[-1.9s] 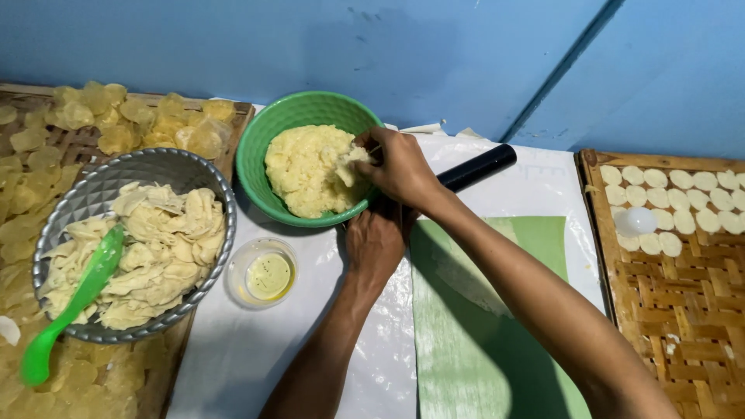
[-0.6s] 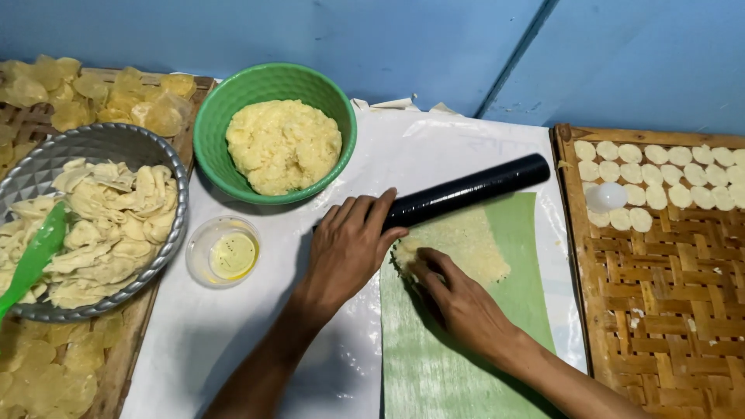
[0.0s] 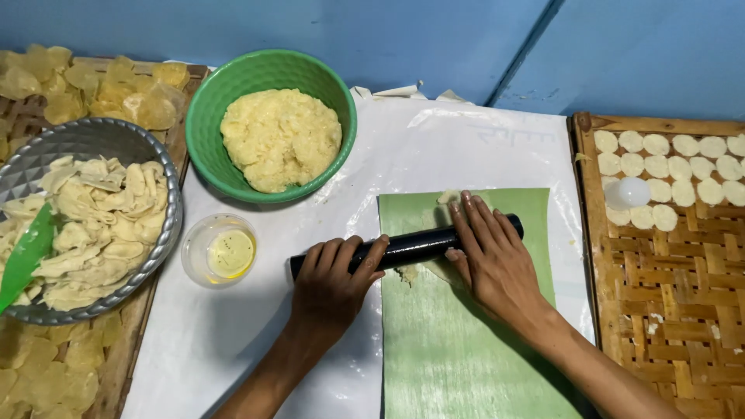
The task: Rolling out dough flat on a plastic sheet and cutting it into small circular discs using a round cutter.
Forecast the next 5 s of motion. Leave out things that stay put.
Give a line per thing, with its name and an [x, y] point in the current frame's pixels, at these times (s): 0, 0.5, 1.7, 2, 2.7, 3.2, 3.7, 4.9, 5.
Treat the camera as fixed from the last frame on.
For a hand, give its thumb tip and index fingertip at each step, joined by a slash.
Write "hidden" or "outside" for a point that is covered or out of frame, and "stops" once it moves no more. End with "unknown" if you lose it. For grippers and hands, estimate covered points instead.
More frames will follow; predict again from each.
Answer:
black rolling pin: [406, 248] [402, 244] [400, 233] [404, 235] [410, 244] [405, 220] [410, 242] [409, 214] [414, 233]
left hand: [385, 269]/[384, 237] [379, 227]/[367, 198] [389, 238]/[374, 193] [394, 242]/[372, 194] [396, 268]/[383, 221] [402, 219]/[371, 172] [377, 259]/[389, 224] [394, 236]/[388, 194] [397, 256]/[395, 211]
right hand: [446, 246]/[448, 202] [436, 211]/[439, 181] [440, 210]/[442, 176] [441, 217]/[446, 173] [449, 238]/[461, 192] [433, 185]/[444, 147] [448, 249]/[451, 201] [434, 197]/[444, 167] [444, 225]/[450, 186]

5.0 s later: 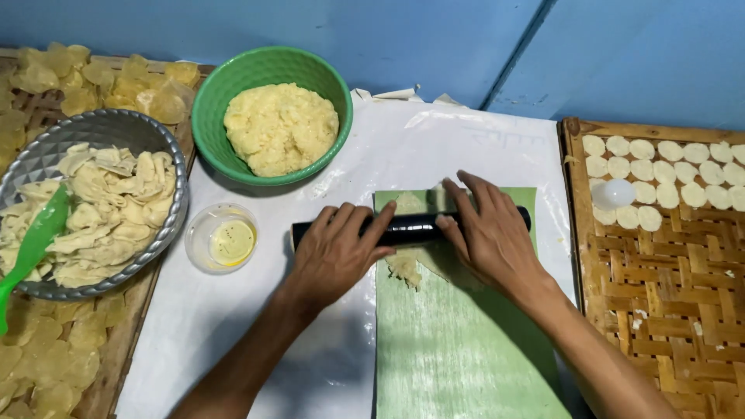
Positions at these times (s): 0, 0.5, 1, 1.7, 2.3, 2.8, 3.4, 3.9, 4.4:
black rolling pin: [411, 228] [405, 265] [406, 247] [408, 246] [390, 219] [399, 249] [403, 261] [405, 243] [407, 253]
flattened sheet of dough: [433, 244] [433, 244] [433, 244] [433, 244] [438, 234] [433, 228] stops
left hand: [394, 249]/[394, 206] [382, 279]/[388, 248] [400, 273]/[386, 227] [392, 263]/[396, 220] [380, 246]/[368, 205] [390, 266]/[393, 227] [403, 277]/[390, 243] [399, 255]/[389, 215] [401, 278]/[391, 229]
right hand: [440, 221]/[446, 184] [435, 274]/[436, 228] [430, 257]/[439, 208] [435, 287]/[429, 254] [439, 244]/[446, 255] [440, 226]/[440, 198] [444, 236]/[458, 181] [444, 215]/[457, 170] [439, 245]/[460, 194]

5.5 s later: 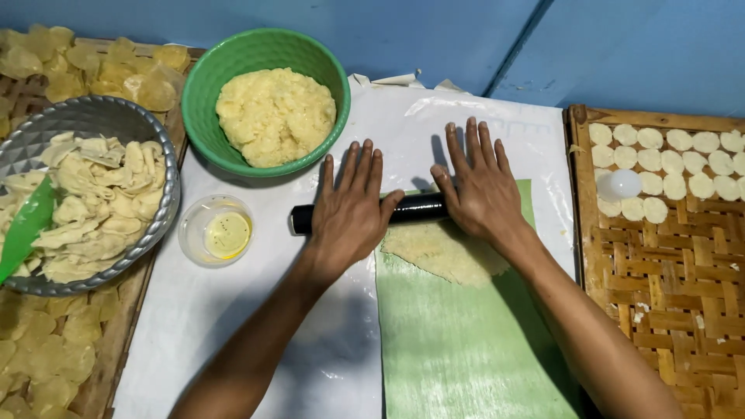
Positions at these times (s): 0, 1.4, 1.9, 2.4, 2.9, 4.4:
black rolling pin: [403, 208] [404, 268] [420, 268] [424, 241] [413, 233] [419, 244]
green plastic sheet: [463, 303] [463, 317] [470, 308] [452, 274] [446, 277] [446, 277]
flattened sheet of dough: [442, 237] [431, 243] [435, 232] [422, 205] [414, 222] [414, 222]
left hand: [404, 193]/[380, 154] [364, 274]/[392, 250] [384, 272]/[409, 248] [383, 243]/[411, 219] [395, 207]/[381, 173] [408, 261]/[388, 213]
right hand: [430, 170]/[447, 130] [453, 284]/[464, 231] outside/[458, 355] [475, 350]/[477, 288] [439, 202]/[467, 157] [451, 246]/[459, 198]

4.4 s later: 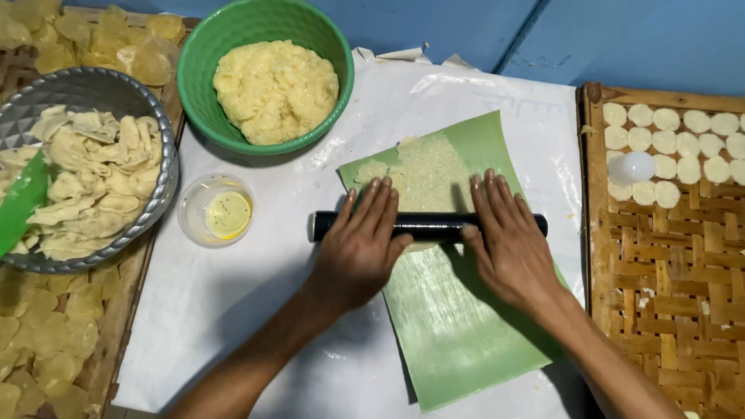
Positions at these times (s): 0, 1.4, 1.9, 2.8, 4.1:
black rolling pin: [428, 227] [416, 248] [432, 200] [406, 209] [444, 235]
left hand: [418, 244]/[397, 194] [378, 269]/[376, 230] [397, 183]/[377, 140] [362, 233]/[363, 194] [428, 253]/[406, 206]
right hand: [462, 230]/[471, 181] [481, 230]/[490, 187] [448, 138]/[461, 98] [556, 209]/[573, 180] [481, 235]/[485, 191]

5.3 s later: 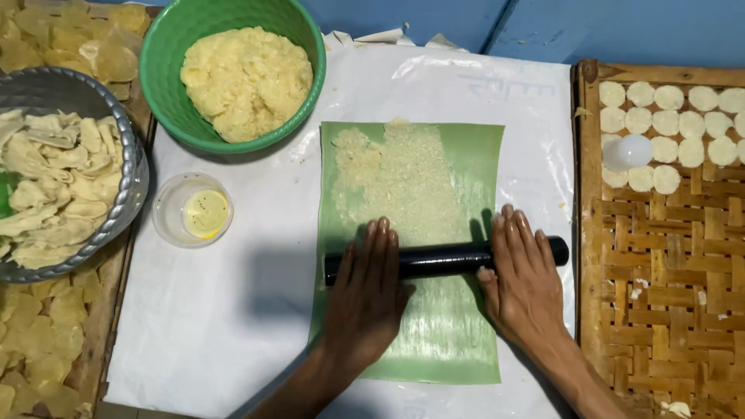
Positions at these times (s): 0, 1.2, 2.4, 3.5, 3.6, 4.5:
black rolling pin: [445, 260] [446, 264] [444, 272] [456, 291] [457, 291] [402, 192]
flattened sheet of dough: [403, 196] [403, 196] [403, 196] [403, 196] [403, 196] [411, 224]
left hand: [417, 284]/[396, 233] [418, 311]/[405, 259] [411, 330]/[404, 282] [418, 314]/[411, 269] [411, 302]/[412, 267] [358, 245]/[332, 203]
right hand: [480, 264]/[494, 217] [482, 294]/[487, 243] [474, 318]/[474, 272] [488, 325]/[495, 271] [485, 328]/[502, 277] [456, 226]/[462, 214]

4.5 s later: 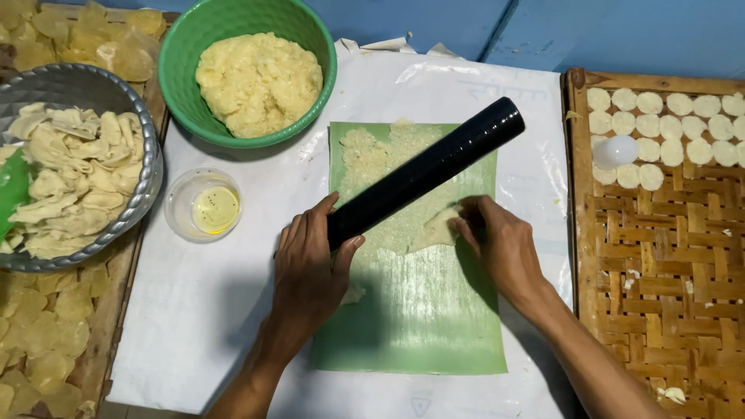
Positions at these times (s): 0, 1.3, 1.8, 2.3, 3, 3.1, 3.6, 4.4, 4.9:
black rolling pin: [403, 186] [408, 205] [413, 191] [417, 192] [422, 183] [422, 192] [427, 211] [433, 278] [424, 244]
flattened sheet of dough: [413, 209] [409, 191] stops
left hand: [361, 235]/[336, 197] [378, 235]/[372, 194] [393, 172]/[369, 133] [402, 173]/[376, 132] [404, 155]/[376, 115] [402, 171]/[378, 128] [396, 153]/[373, 107] [405, 340]/[396, 290] [391, 251]/[369, 210]
right hand: [452, 222]/[458, 211] [576, 142]/[568, 134] [440, 132]/[459, 91] [451, 132]/[474, 91] [457, 122]/[481, 84] [460, 139]/[479, 97] [465, 143]/[495, 101] [479, 327]/[485, 276] [446, 223]/[457, 178]

